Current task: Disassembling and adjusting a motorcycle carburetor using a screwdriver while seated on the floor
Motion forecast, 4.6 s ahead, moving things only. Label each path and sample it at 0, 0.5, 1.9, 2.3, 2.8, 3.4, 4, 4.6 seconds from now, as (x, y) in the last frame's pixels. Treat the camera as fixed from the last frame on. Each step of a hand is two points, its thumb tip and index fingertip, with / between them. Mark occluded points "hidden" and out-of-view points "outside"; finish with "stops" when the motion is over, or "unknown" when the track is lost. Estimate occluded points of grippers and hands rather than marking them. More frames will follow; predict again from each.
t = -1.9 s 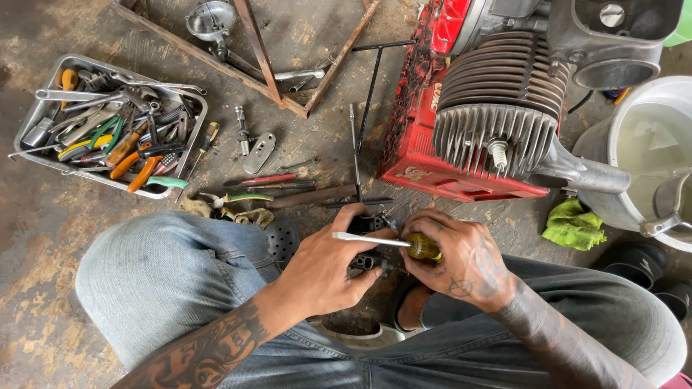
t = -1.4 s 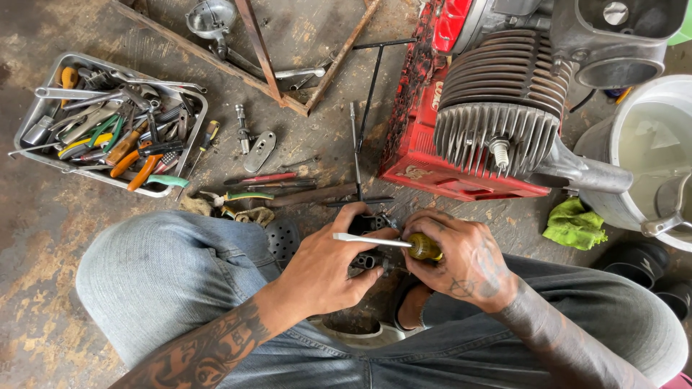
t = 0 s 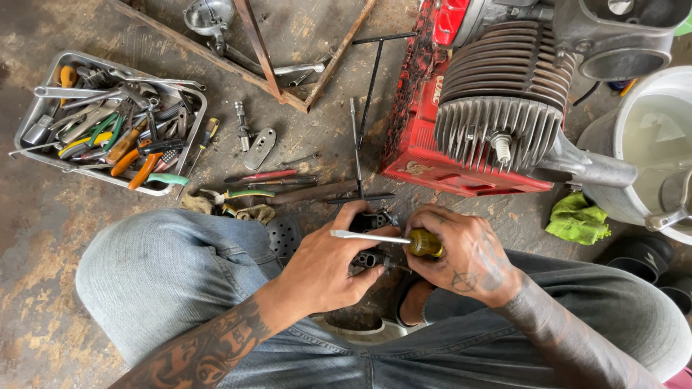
flathead screwdriver with yellow and black handle: (413, 241) (412, 242) (417, 240) (423, 231) (438, 231) (432, 228) (374, 216) (385, 208)
grey metal carburetor body: (368, 240) (368, 241) (369, 241) (369, 240) (365, 239) (267, 156) (230, 146) (223, 142)
left hand: (375, 271)/(393, 234) (376, 273)/(392, 235) (376, 270)/(388, 236) (377, 272)/(397, 230) (373, 267)/(395, 226) (298, 182)/(281, 122) (206, 142)/(216, 109) (194, 139)/(206, 105)
right hand: (413, 254)/(417, 235) (414, 256)/(416, 236) (418, 254)/(417, 233) (418, 248)/(418, 230) (431, 249)/(433, 230) (424, 250)/(426, 232) (379, 227)/(388, 223) (386, 221)/(396, 209)

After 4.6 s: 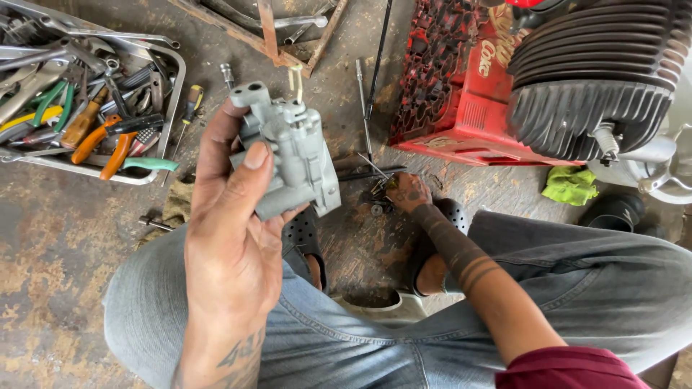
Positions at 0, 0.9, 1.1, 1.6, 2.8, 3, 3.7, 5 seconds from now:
flathead screwdriver with yellow and black handle: (387, 178) (466, 247) (487, 272) (518, 238) (456, 229) (476, 221) (464, 247) (502, 325)
grey metal carburetor body: (287, 153) (299, 173) (322, 180) (425, 245) (428, 238) (436, 212) (400, 211) (341, 175)
left hand: (258, 158)/(249, 97) (255, 163)/(302, 141) (283, 168)/(327, 145) (440, 295)/(442, 200) (451, 287)/(447, 199) (461, 271)/(405, 171) (414, 253)/(383, 177) (368, 219)/(309, 144)
right hand: (390, 192)/(397, 178) (456, 279)/(438, 260) (475, 304)/(451, 281) (497, 270)/(475, 237) (455, 271)/(423, 211) (464, 260)/(442, 210) (438, 293)/(433, 218) (516, 350)/(451, 276)

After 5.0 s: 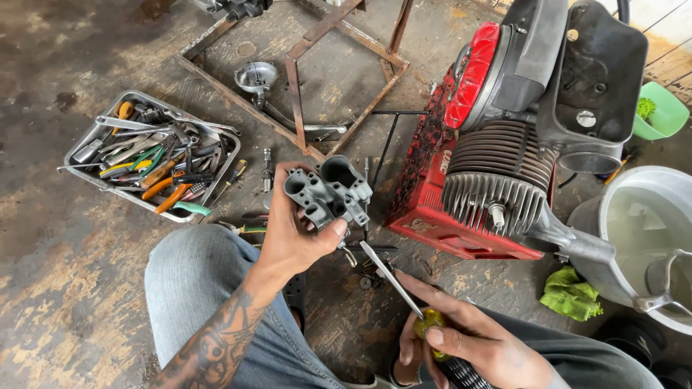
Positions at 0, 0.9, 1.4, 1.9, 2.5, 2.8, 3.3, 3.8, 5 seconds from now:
grey metal carburetor body: (329, 196) (338, 209) (340, 212) (344, 216) (340, 206) (342, 207) (342, 207) stops
left hand: (341, 226)/(314, 175) (350, 241)/(320, 185) (349, 246)/(322, 190) (352, 249)/(327, 193) (353, 235)/(319, 185) (356, 236)/(321, 185) (357, 237)/(321, 186) stops
right hand: (429, 333)/(394, 280) (425, 335)/(392, 293) (428, 327)/(387, 294) (424, 342)/(392, 302) (426, 325)/(418, 301) (415, 331)/(412, 321) (429, 341)/(420, 309) (440, 325)/(425, 311) (433, 329)/(427, 309)

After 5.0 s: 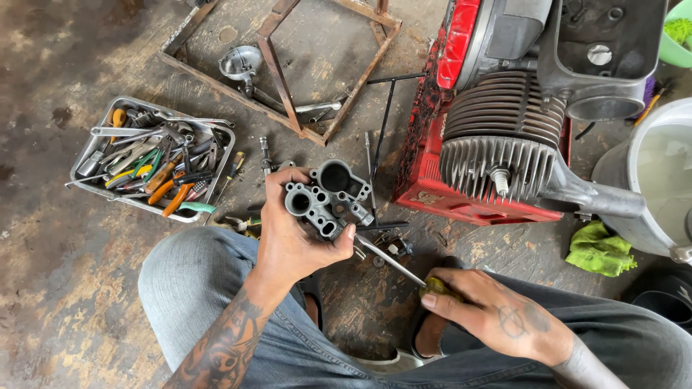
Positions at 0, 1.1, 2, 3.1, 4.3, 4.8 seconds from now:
flathead screwdriver with yellow and black handle: (427, 286) (427, 286) (432, 282) (437, 248) (449, 206) (448, 207)
grey metal carburetor body: (328, 200) (326, 200) (327, 199) (328, 180) (332, 135) (336, 139)
left hand: (347, 228)/(301, 180) (348, 229)/(301, 180) (347, 226)/(303, 179) (344, 203)/(304, 164) (352, 162)/(304, 116) (360, 164)/(311, 121)
right hand: (439, 308)/(433, 287) (454, 319)/(430, 296) (435, 310)/(436, 283) (431, 271)/(449, 249) (442, 223)/(463, 203) (443, 223)/(458, 206)

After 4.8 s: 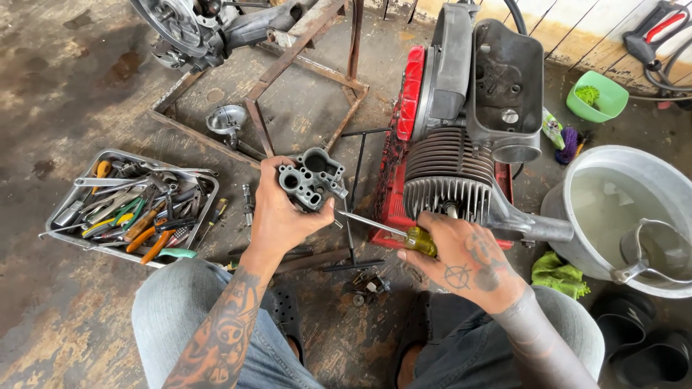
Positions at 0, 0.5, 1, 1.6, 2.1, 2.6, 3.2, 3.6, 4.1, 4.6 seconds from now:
flathead screwdriver with yellow and black handle: (410, 237) (409, 240) (408, 244) (412, 237) (400, 223) (397, 229) stops
grey metal carburetor body: (311, 180) (311, 182) (311, 183) (304, 178) (333, 199) (346, 211) (349, 215) (346, 214) (351, 210) (355, 207)
left hand: (332, 202)/(290, 166) (333, 203)/(289, 166) (332, 204)/(289, 168) (325, 197)/(290, 165) (353, 223)/(313, 185) (366, 230)/(324, 196) (369, 232)/(329, 197) (366, 232)/(325, 196) (367, 232)/(331, 193) (366, 230)/(335, 191)
right hand: (406, 251)/(419, 236) (403, 254)/(420, 240) (400, 259)/(418, 247) (404, 251)/(415, 253) (376, 230)/(372, 239) (372, 241)/(373, 247) (368, 246)/(375, 250) (369, 241)/(375, 254) (364, 246)/(373, 246) (381, 242)/(374, 246)

